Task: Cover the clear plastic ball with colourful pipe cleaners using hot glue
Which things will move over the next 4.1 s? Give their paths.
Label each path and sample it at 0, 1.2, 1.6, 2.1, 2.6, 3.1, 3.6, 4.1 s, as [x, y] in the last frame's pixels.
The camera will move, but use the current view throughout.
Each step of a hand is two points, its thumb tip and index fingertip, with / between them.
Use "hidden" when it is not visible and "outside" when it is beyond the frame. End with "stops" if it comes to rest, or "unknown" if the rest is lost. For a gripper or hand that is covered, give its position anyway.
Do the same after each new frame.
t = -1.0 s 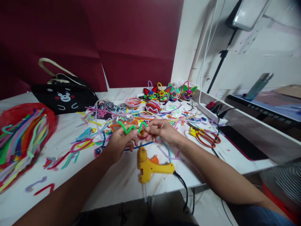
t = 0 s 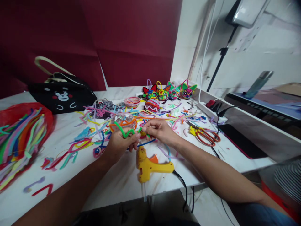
green zigzag pipe cleaner: [131, 131] [129, 130] [129, 131] [132, 126] [132, 125] [135, 127] [138, 128] [139, 129]
left hand: [142, 134]/[137, 141] [138, 132]/[137, 129] [139, 133]/[138, 129] [135, 128]/[134, 125] [130, 123]/[132, 122] [136, 128]/[135, 126] [138, 128]/[135, 136] [139, 129]/[135, 137]
right hand: [138, 131]/[144, 133] [139, 135]/[144, 134] [138, 134]/[145, 134] [140, 130]/[146, 129] [144, 129]/[147, 128] [141, 130]/[147, 128] [142, 132]/[147, 131] [140, 135]/[142, 134]

